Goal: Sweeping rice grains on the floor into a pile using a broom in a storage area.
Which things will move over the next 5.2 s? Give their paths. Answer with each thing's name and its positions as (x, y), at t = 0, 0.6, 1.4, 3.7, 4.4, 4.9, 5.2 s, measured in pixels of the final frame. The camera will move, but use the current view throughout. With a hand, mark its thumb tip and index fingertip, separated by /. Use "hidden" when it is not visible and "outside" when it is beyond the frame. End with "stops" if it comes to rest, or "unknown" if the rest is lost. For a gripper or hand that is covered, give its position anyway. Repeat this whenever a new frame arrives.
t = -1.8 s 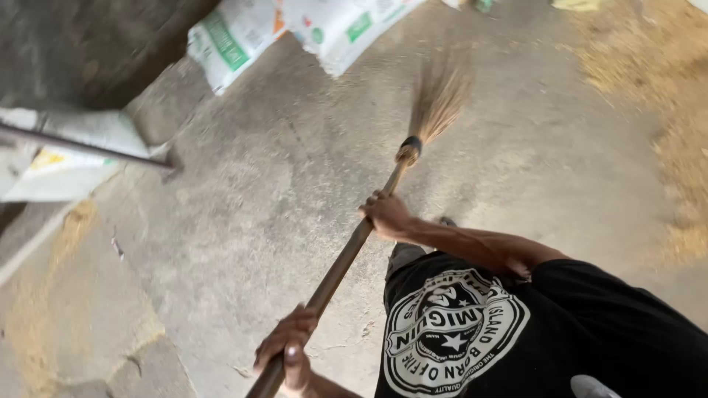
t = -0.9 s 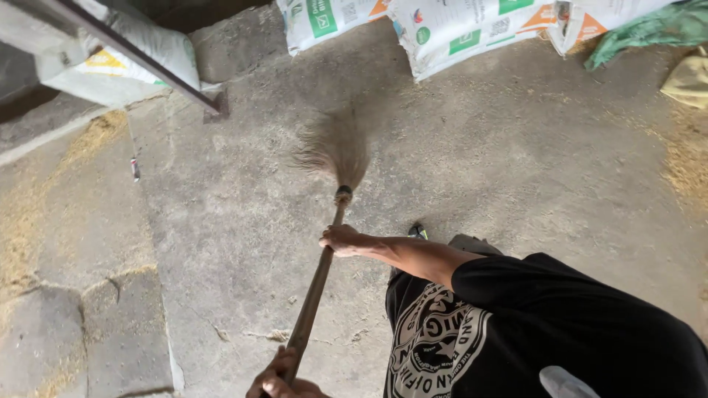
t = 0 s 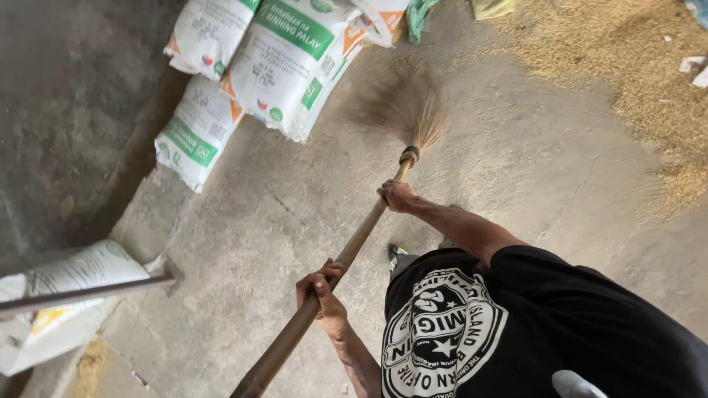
long-handled stick broom: (382, 206) (495, 152) (607, 70) (528, 250) (554, 111) (566, 66) (593, 52)
left hand: (319, 280)/(320, 275) (416, 193)/(420, 192) outside (525, 237)/(532, 242) (513, 105)/(522, 100) (523, 68)/(529, 57) (557, 57)/(550, 49)
right hand: (384, 200)/(382, 196) (490, 153)/(490, 150) (596, 81)/(594, 88) unknown

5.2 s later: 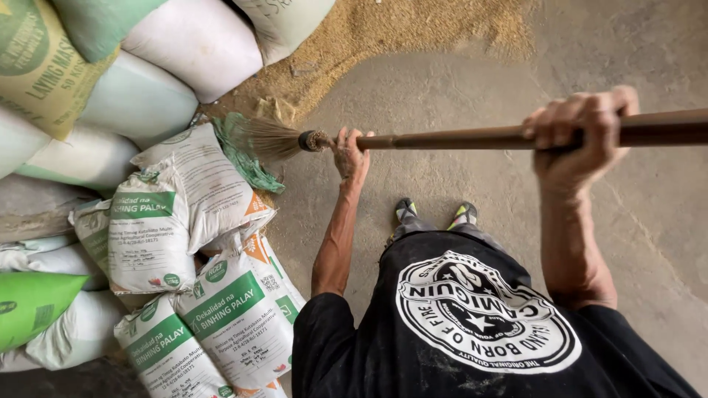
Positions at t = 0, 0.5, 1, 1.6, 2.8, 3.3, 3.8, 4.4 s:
long-handled stick broom: (398, 142) (552, 145) (702, 178) (624, 153) (536, 106) (625, 72) (695, 105) (587, 82)
left hand: (371, 134)/(361, 137) (560, 140)/(549, 133) (683, 182)/(696, 175) (576, 152)/(588, 144) (479, 117)/(478, 104) (583, 78)/(559, 75) (689, 102)/(699, 93) (553, 98)/(556, 86)

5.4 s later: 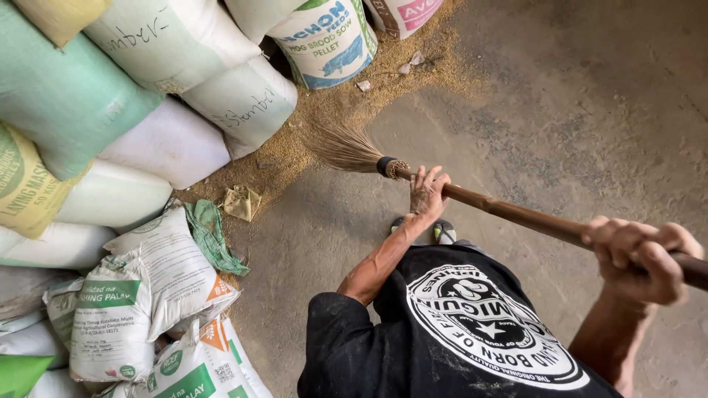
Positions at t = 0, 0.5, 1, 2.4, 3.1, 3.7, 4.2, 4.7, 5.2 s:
long-handled stick broom: (459, 193) (558, 208) (643, 252) (512, 180) (399, 206) (347, 385) (315, 383) (324, 333) (348, 318)
left hand: (452, 192)/(447, 183) (556, 216)/(560, 202) (643, 256)/(649, 252) (493, 180)/(496, 171) (395, 195)/(389, 196) (335, 366)/(340, 375) (317, 347)/(318, 355) (328, 293)/(329, 298) (357, 271)/(356, 274)

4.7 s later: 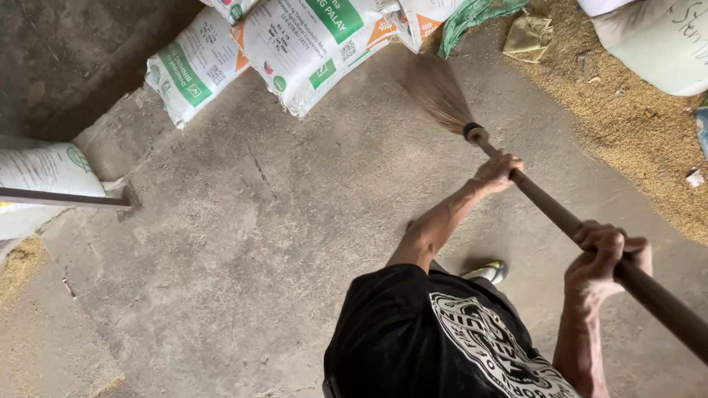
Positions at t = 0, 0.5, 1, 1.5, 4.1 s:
long-handled stick broom: (525, 185) (562, 214) (482, 236) (336, 281) (159, 259)
left hand: (520, 175)/(517, 176) (562, 209)/(562, 208) (499, 231)/(491, 225) (356, 264)/(345, 265) (198, 234)/(212, 240)
right hand: (613, 230)/(608, 248) (661, 300)/(649, 316) (601, 361)/(586, 377) (479, 330)/(489, 341) (156, 285)/(175, 296)

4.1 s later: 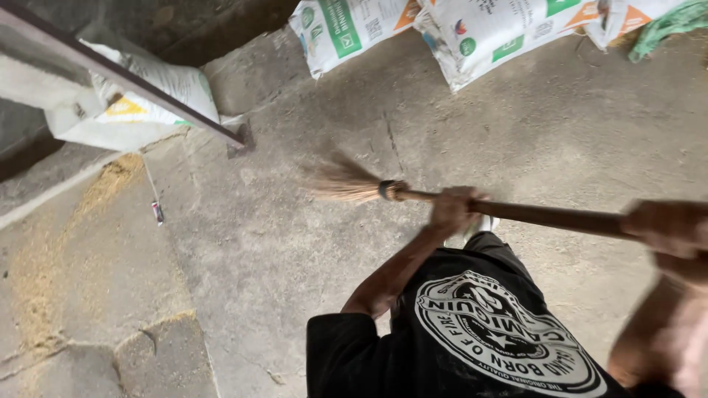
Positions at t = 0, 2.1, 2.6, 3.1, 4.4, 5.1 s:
long-handled stick broom: (481, 207) (426, 86) (349, 106) (331, 94) outside (269, 38)
left hand: (481, 190)/(490, 201) (444, 100)/(432, 112) (349, 124)/(343, 137) (342, 119)/(339, 118) (332, 2)/(323, 4) (282, 58)/(279, 64)
right hand: (690, 234)/(690, 254) outside/(587, 22) (388, 30)/(404, 40) (326, 30)/(344, 34) outside outside

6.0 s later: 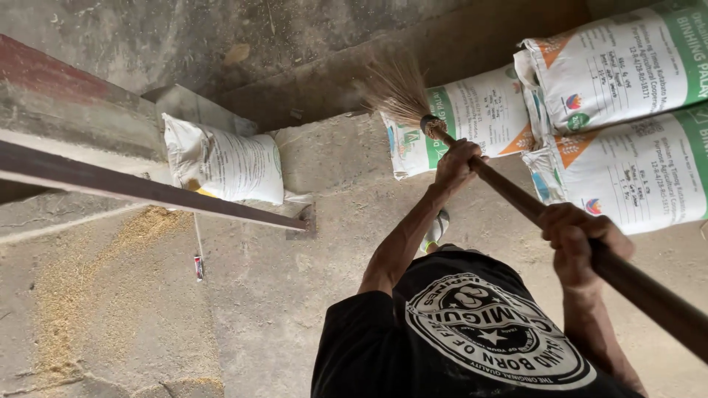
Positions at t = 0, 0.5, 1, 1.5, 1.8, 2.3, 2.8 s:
long-handled stick broom: (481, 169) (434, 123) (351, 93) (352, 80) (403, 65) (431, 49) (373, 27)
left hand: (489, 157)/(477, 157) (431, 116)/(422, 117) (338, 93)/(331, 97) (356, 89)/(353, 90) (416, 82)/(410, 78) (445, 68)/(438, 63) (389, 52)/(380, 52)
right hand: (571, 221)/(575, 241) (526, 136)/(523, 149) (423, 70)/(426, 84) (355, 44)/(356, 51) (399, 33)/(402, 41) (502, 7)/(491, 28) outside

